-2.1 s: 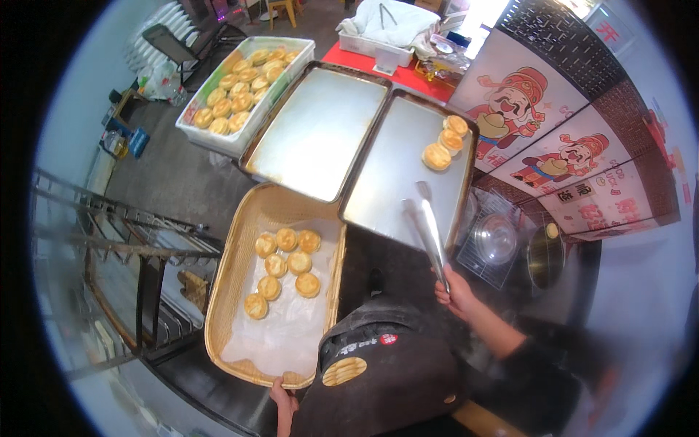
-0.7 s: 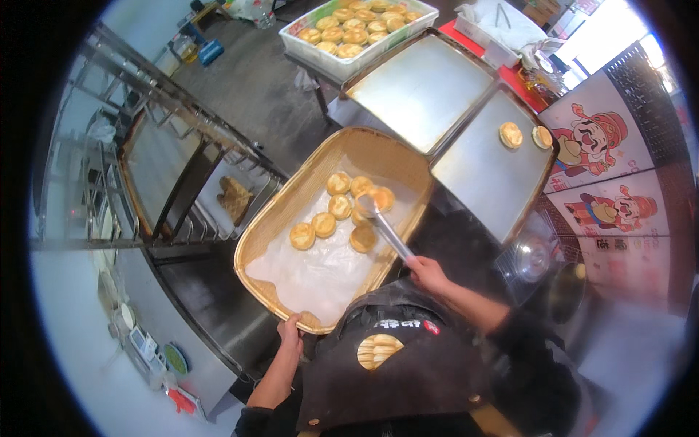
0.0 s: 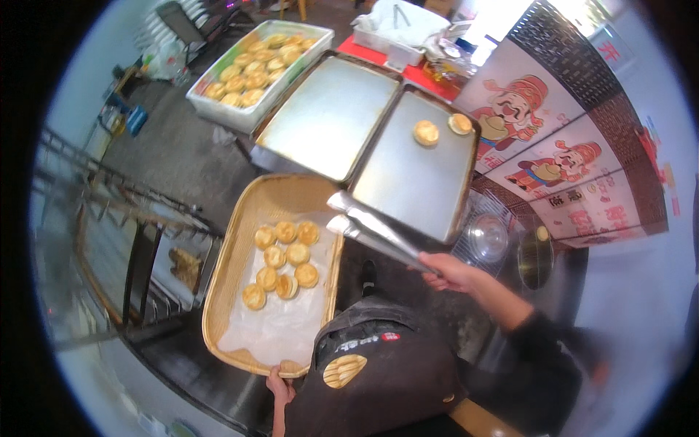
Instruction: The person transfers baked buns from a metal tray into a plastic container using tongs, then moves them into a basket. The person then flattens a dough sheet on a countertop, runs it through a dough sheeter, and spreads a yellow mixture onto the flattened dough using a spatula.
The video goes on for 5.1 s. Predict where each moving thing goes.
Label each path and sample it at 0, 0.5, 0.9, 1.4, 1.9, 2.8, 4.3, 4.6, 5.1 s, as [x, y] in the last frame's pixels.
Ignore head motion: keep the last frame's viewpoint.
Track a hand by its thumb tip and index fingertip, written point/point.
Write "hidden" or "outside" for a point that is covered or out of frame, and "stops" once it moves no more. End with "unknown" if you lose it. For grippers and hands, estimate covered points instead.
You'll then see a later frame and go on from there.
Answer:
metal tongs: [382, 237] [450, 154] [442, 166] [311, 299] [318, 236] [330, 290] [307, 275] [318, 269] [354, 252]
paper-lined wicker basket: [276, 273] [261, 284] [273, 287] [286, 278] [286, 281] [286, 277] [294, 253] [298, 249] [304, 218]
round golden bun: [460, 125] [443, 128] [418, 128] [285, 307] [316, 178] stops
round golden bun: [426, 133] [426, 133] [426, 133] [426, 133] [426, 133] [426, 133] [278, 262] [284, 250] [293, 175]
left hand: [275, 364]/[279, 366] [273, 379]/[276, 378] [292, 379]/[291, 376] [295, 359]/[293, 359] [298, 361]/[297, 360] [304, 363]/[300, 362] [305, 320]/[305, 321] [317, 316]/[314, 315] [320, 281]/[316, 281]
right hand: [422, 254]/[413, 269] [448, 161]/[441, 170] [457, 194]/[448, 198] [339, 293]/[351, 299] [347, 239]/[359, 233] [373, 285]/[380, 284] [334, 283]/[339, 294] [341, 278]/[347, 288] [382, 280]/[385, 290]

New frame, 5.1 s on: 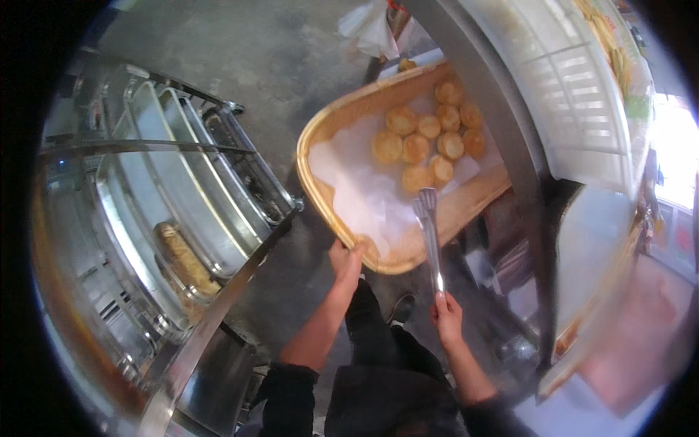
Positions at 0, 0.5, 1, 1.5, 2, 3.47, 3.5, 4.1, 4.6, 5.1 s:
metal tongs: [433, 246] [493, 276] [502, 244] [515, 238] [515, 238] hidden hidden hidden hidden hidden
paper-lined wicker basket: [402, 166] [463, 158] [472, 132] stops
grey oven glove: hidden hidden [494, 185] [494, 185] [502, 184] outside outside outside hidden outside
grey oven glove: hidden hidden [461, 195] [461, 195] [479, 198] [570, 392] [576, 412] hidden hidden [535, 432]
left hand: [364, 243]/[358, 235] [399, 176]/[382, 166] [282, 322]/[283, 326] [305, 325]/[306, 326] [331, 294]/[329, 283] [520, 418]/[538, 386] [539, 430]/[558, 397] unknown
right hand: [439, 292]/[433, 301] [474, 309]/[463, 313] [480, 256]/[484, 258] [462, 219]/[484, 207] [493, 201]/[503, 188] outside outside outside unknown

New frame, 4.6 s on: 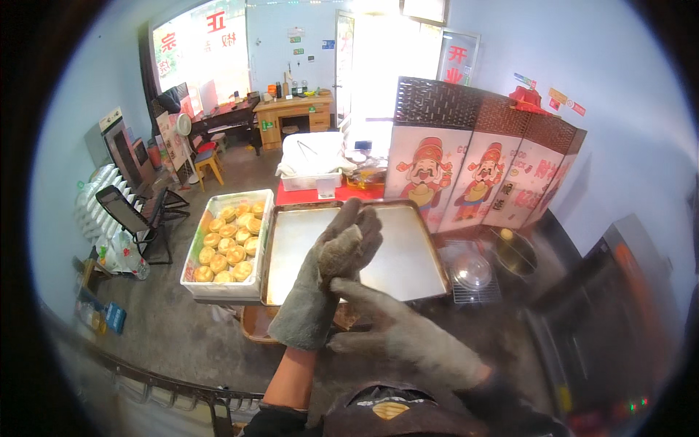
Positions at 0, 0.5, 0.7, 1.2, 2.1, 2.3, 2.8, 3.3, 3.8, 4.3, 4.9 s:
metal baking tray: [300, 249] [300, 249] [300, 249] [311, 275] [389, 429] outside outside outside outside outside outside
metal baking tray: [400, 251] [400, 251] [400, 251] [398, 279] [465, 319] [447, 344] outside outside outside outside outside
grey oven glove: [415, 336] [405, 298] [406, 299] [466, 353] [530, 353] [549, 352] [499, 419] outside outside outside [293, 413]
grey oven glove: [325, 275] [320, 349] [318, 353] [313, 362] outside outside outside outside outside outside outside
left hand: [345, 238]/[348, 215] [384, 326]/[383, 299] [343, 310]/[361, 310] [313, 321]/[320, 320] outside outside outside outside outside outside outside
right hand: [362, 358]/[347, 298] [361, 296]/[346, 273] [382, 296]/[372, 278] [433, 343]/[435, 347] [494, 319]/[493, 323] [498, 347]/[495, 348] outside outside outside outside outside

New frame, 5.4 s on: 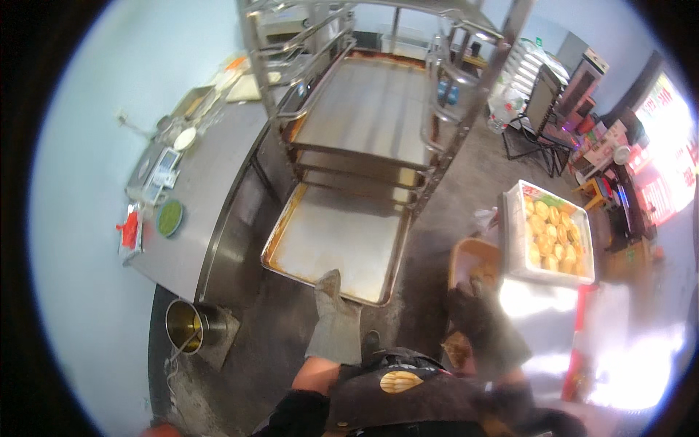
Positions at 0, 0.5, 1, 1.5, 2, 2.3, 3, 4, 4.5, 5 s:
metal baking tray: [341, 240] [356, 167] [382, 156] [382, 156] hidden hidden hidden hidden hidden hidden
wheeled steel tray rack: [366, 120] [366, 120] [366, 120] [366, 120] [366, 120] [366, 120] [366, 120] [366, 174] [422, 129] [375, 84]
grey oven glove: [488, 328] [469, 383] [464, 313] [425, 313] [418, 358] [438, 373] hidden hidden hidden hidden
grey oven glove: [335, 322] [351, 220] [398, 283] [406, 278] [411, 338] [428, 356] hidden hidden hidden hidden
left hand: [336, 275]/[337, 267] [354, 182]/[363, 179] [432, 306]/[442, 304] [454, 280]/[458, 290] [449, 337]/[453, 345] [460, 351]/[463, 358] [284, 283]/[277, 279] [301, 159]/[293, 137] [378, 131]/[387, 114] [282, 162]/[280, 162]
right hand: [474, 276]/[466, 271] [487, 353]/[483, 346] [475, 288]/[479, 282] [402, 346]/[411, 345] [411, 369]/[415, 366] [444, 381]/[428, 372] [414, 326]/[421, 323] [498, 225]/[500, 220] [512, 176]/[515, 176] [291, 132]/[292, 124]

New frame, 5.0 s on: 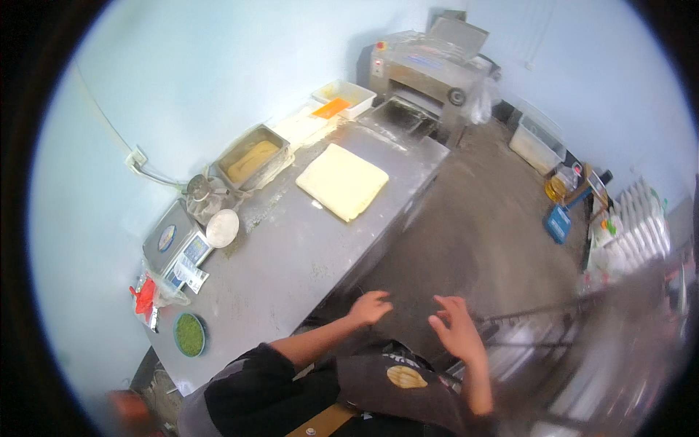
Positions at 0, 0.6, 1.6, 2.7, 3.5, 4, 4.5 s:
pale folded dough sheet: [342, 181] [344, 189] [362, 191] [349, 185] [349, 188] [357, 193] [360, 195]
left hand: [390, 307]/[386, 294] [355, 227]/[341, 232] [368, 220]/[353, 230] [313, 181]/[292, 187] [333, 179]/[312, 179] [356, 198]/[333, 200] [366, 253]/[349, 260]
right hand: [435, 320]/[440, 299] [334, 194]/[326, 184] [343, 196]/[322, 192] [332, 173]/[323, 163] [340, 176]/[332, 163] [360, 190]/[350, 175] [367, 244]/[346, 239]

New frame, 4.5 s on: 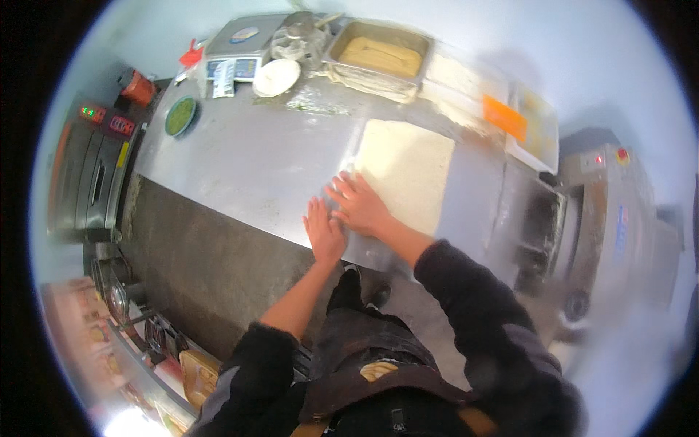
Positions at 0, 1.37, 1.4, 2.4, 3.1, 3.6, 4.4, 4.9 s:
pale folded dough sheet: [402, 180] [411, 184] [409, 181] [405, 171] [409, 172] [404, 208] [400, 174] [406, 170]
left hand: [334, 218]/[319, 201] [385, 185]/[345, 181] [384, 184]/[345, 182] [410, 144]/[384, 118] [413, 149]/[387, 122] [416, 172]/[396, 149] [429, 149]/[426, 130] [424, 143]/[421, 135]
right hand: [338, 216]/[331, 189] [400, 261]/[382, 232] [401, 260]/[384, 231] [427, 153]/[438, 131] [464, 79]/[469, 76] [295, 87]/[293, 86] [422, 111]/[419, 104] [577, 191]/[570, 184]

